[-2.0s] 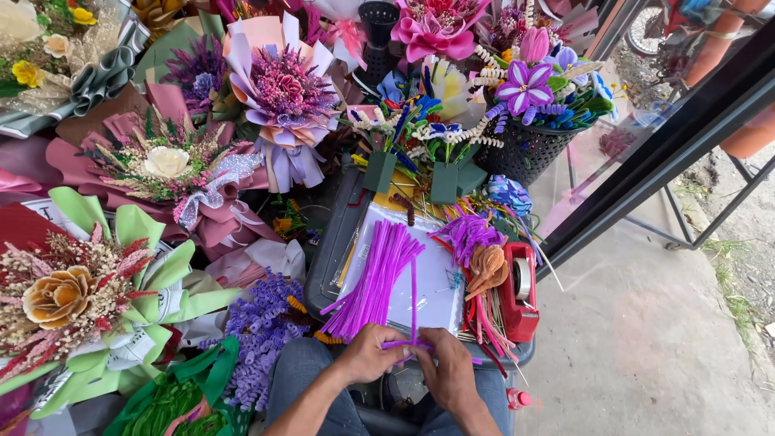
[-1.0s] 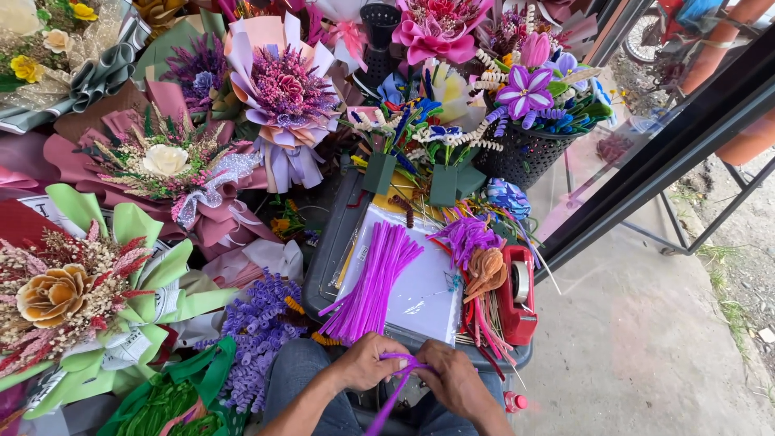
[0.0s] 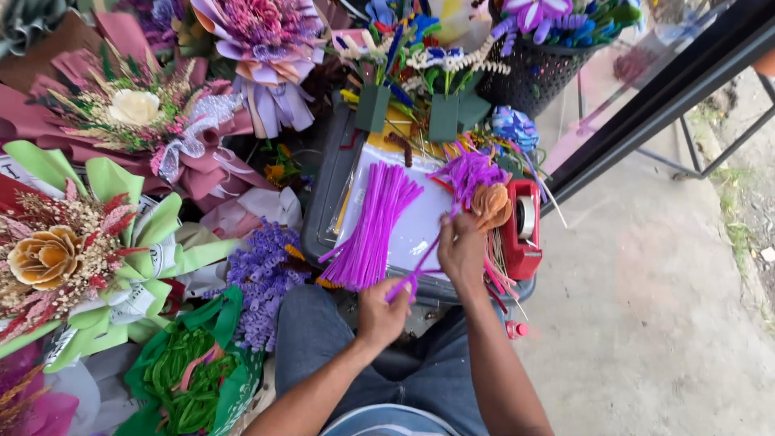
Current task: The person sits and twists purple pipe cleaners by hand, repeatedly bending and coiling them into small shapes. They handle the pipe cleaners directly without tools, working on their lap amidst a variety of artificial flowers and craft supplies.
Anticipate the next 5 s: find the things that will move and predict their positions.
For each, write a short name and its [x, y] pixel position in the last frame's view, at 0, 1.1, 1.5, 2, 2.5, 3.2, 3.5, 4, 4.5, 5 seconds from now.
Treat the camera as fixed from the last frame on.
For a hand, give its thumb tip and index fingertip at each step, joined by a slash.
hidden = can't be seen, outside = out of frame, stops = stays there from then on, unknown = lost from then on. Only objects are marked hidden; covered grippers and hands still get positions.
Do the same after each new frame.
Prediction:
twisted purple pipe cleaner petal: [418, 271] [433, 246] [434, 246] [432, 256] [428, 248] [427, 251] [422, 263] [418, 274] stops
left hand: [410, 287]/[415, 289] [418, 256]/[428, 257] [420, 263]/[425, 272] [408, 258]/[415, 262] [422, 273]/[426, 276] [420, 266]/[418, 292] [416, 274]/[419, 287] [410, 289]/[419, 293] [413, 290]/[404, 310] [411, 295]/[417, 303]
right hand: [445, 217]/[444, 228] [439, 239]/[437, 244] [436, 241]/[433, 248] [430, 256]/[433, 268] [428, 249]/[431, 253] [428, 244]/[430, 255] [417, 259]/[419, 262] [412, 275]/[413, 277] [416, 281]/[421, 284] [412, 280]/[416, 285]

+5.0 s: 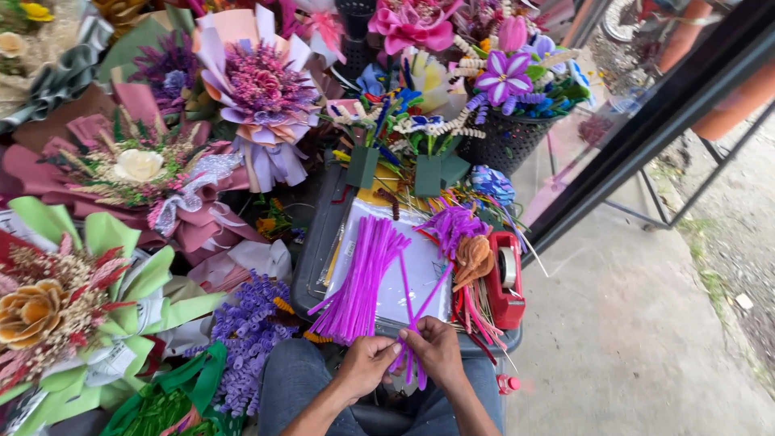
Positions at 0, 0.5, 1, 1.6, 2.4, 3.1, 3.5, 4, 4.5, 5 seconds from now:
twisted purple pipe cleaner petal: [409, 332] [412, 332] [416, 334] [409, 335] [407, 340] [404, 343] stops
left hand: [401, 348]/[407, 355] [405, 351]/[390, 366] [410, 357]/[401, 377] [404, 355]/[404, 367] [399, 357]/[399, 370] [398, 361]/[392, 376] [397, 362]/[393, 378] [402, 364]/[403, 376] [396, 351]/[408, 358] [399, 354]/[401, 370]
right hand: [401, 332]/[405, 337] [405, 325]/[415, 339] [414, 326]/[421, 343] [407, 343]/[407, 345] stops

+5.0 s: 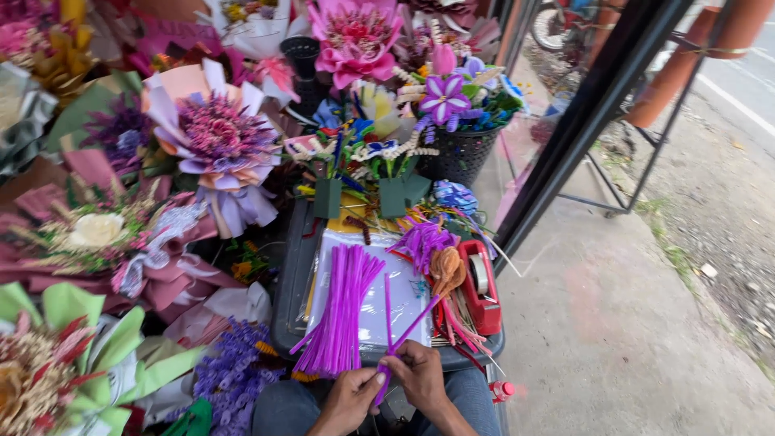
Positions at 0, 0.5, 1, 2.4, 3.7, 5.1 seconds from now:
twisted purple pipe cleaner petal: [386, 368] [385, 360] [377, 345] [384, 353] [390, 343] [397, 349]
left hand: [384, 375]/[388, 391] [382, 374]/[365, 390] [375, 358]/[379, 381] [381, 370]/[376, 388] [386, 362]/[381, 391] [387, 368]/[390, 370]
right hand: [380, 358]/[388, 363] [385, 351]/[402, 364] [383, 352]/[380, 348] [382, 340]/[387, 346] [388, 350]/[388, 341] [384, 359]/[391, 356]

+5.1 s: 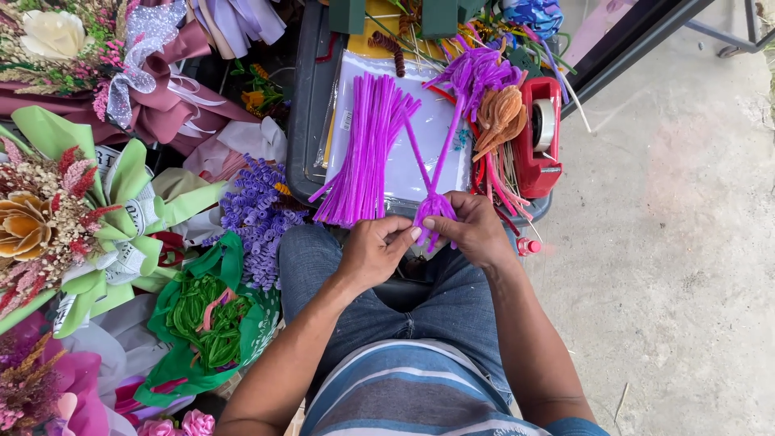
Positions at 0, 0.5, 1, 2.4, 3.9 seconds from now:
twisted purple pipe cleaner petal: [432, 211] [424, 205] [418, 199] [418, 195] [418, 209]
right hand: [415, 221]/[424, 217] [415, 220]/[421, 214] [417, 220]/[416, 214] [430, 211]/[431, 208] [429, 189]/[420, 178]

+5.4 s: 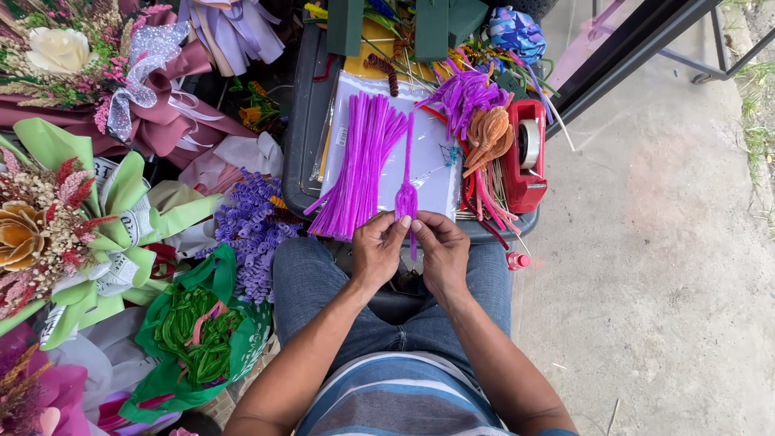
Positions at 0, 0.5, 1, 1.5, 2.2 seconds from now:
twisted purple pipe cleaner petal: [406, 201] [406, 197] [398, 195] [406, 210] [406, 224]
right hand: [414, 218]/[416, 212] [411, 219]/[414, 214] [417, 229]/[405, 216] [415, 234]/[404, 243] [417, 242]/[414, 257]

